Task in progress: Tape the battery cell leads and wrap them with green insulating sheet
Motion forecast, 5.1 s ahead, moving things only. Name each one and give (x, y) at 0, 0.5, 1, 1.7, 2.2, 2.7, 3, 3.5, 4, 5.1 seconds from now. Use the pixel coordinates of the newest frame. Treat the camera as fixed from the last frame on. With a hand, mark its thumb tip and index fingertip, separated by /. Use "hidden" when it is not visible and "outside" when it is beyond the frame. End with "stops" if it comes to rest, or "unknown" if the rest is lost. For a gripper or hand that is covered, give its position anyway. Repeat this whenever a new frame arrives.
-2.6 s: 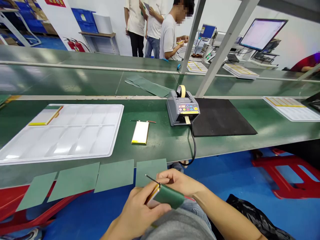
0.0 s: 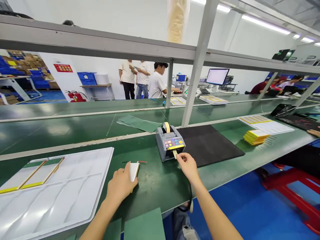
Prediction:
silver battery cell pack with yellow edges: (133, 173) (114, 216) outside outside outside outside outside outside outside outside
strip of beige tape: (175, 154) (187, 149) (183, 152) (146, 197) (151, 186) outside outside (167, 228) hidden hidden
strip of beige tape: hidden (177, 154) (172, 168) (168, 233) (164, 232) (162, 230) (162, 229) (153, 222) hidden hidden
left hand: (135, 176)/(129, 163) (110, 207)/(126, 197) (139, 232)/(141, 218) outside outside outside/(162, 239) outside/(161, 238) outside/(148, 232) outside outside
right hand: (179, 155)/(179, 157) (183, 156)/(186, 152) (175, 171)/(183, 156) (172, 239)/(149, 202) outside/(153, 190) outside outside outside/(161, 200) (157, 238)/(156, 235) outside/(159, 230)

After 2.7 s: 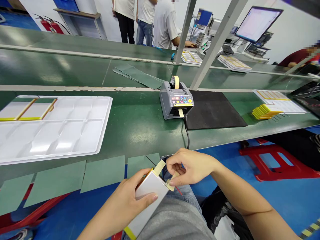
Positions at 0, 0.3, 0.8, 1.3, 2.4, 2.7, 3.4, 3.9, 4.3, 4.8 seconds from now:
silver battery cell pack with yellow edges: (146, 203) (146, 203) (143, 192) (151, 183) (151, 185) (146, 186) (146, 186) (149, 192) (147, 192) (152, 210)
strip of beige tape: (172, 181) (171, 177) (163, 167) hidden hidden (163, 165) (160, 175) (161, 180) (162, 180) (157, 183)
strip of beige tape: (159, 167) (159, 167) (151, 161) hidden hidden (147, 170) (149, 178) (151, 187) (148, 182) (146, 184)
left hand: (156, 193)/(158, 172) (155, 192)/(157, 172) (150, 183)/(146, 167) (155, 189)/(153, 173) (154, 190)/(155, 174) (148, 183)/(144, 168) (149, 191)/(146, 174) (148, 197)/(147, 182) (151, 192)/(146, 177) (155, 196)/(150, 189)
right hand: (171, 187)/(178, 178) (170, 184)/(176, 176) (162, 175)/(160, 147) (155, 172)/(154, 170) (153, 180)/(157, 167) (166, 159)/(168, 161) (159, 178)/(160, 174) (162, 183)/(166, 185) (162, 186)/(159, 179) (157, 189)/(157, 184)

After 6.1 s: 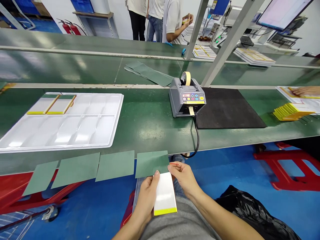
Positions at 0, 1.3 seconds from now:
silver battery cell pack with yellow edges: (164, 189) (160, 196)
green insulating sheet: (161, 162) (167, 196)
left hand: (161, 169)/(161, 183) (166, 190)/(162, 182)
right hand: (167, 165)/(168, 167) (157, 182)/(164, 183)

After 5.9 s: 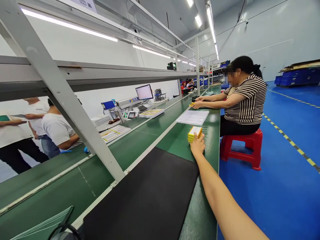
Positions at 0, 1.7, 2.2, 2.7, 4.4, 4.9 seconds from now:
stack of yellow-edged battery cells: (194, 135) (204, 148) (219, 170) (226, 215) hidden hidden
right hand: (191, 142)/(195, 133) (206, 159)/(209, 146) (222, 184)/(227, 168) (237, 236)/(239, 211) unknown

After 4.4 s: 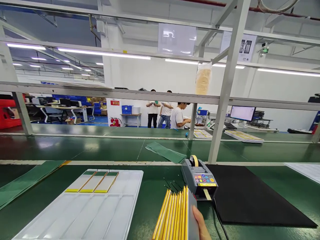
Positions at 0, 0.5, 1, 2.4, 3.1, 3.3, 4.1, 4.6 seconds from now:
strip of beige tape: (207, 195) (207, 195) (207, 195) (212, 187) (185, 220) (184, 220) (199, 225) (192, 232)
strip of beige tape: hidden hidden hidden (206, 217) outside outside outside hidden

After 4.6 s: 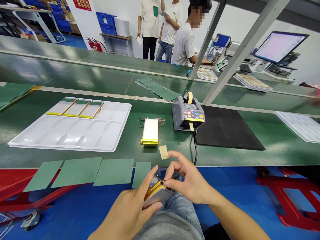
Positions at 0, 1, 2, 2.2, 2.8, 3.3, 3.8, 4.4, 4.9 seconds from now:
silver battery cell pack with yellow edges: (157, 196) (155, 199) (147, 213) (146, 211) (149, 194) (150, 198) (150, 201) (140, 221) (139, 204)
strip of beige tape: (163, 152) (158, 143) (174, 188) (173, 185) (168, 185) (164, 186) (165, 188) (149, 195) hidden
strip of beige tape: hidden hidden (158, 180) (157, 180) (153, 183) (153, 191) (152, 199) (137, 196) hidden
left hand: (156, 201)/(158, 170) (156, 204)/(158, 182) (157, 207)/(159, 177) (155, 204)/(155, 177) (151, 198)/(150, 177) (148, 206)/(149, 187) (149, 206)/(150, 189) (144, 204)/(137, 195) (144, 190)/(140, 183)
right hand: (164, 184)/(164, 156) (161, 188)/(158, 148) (171, 197)/(179, 189) (170, 195)/(175, 185) (165, 181)/(164, 179) (167, 187)/(168, 187) (162, 193)/(164, 186) (144, 214)/(150, 197) (151, 175)/(149, 181)

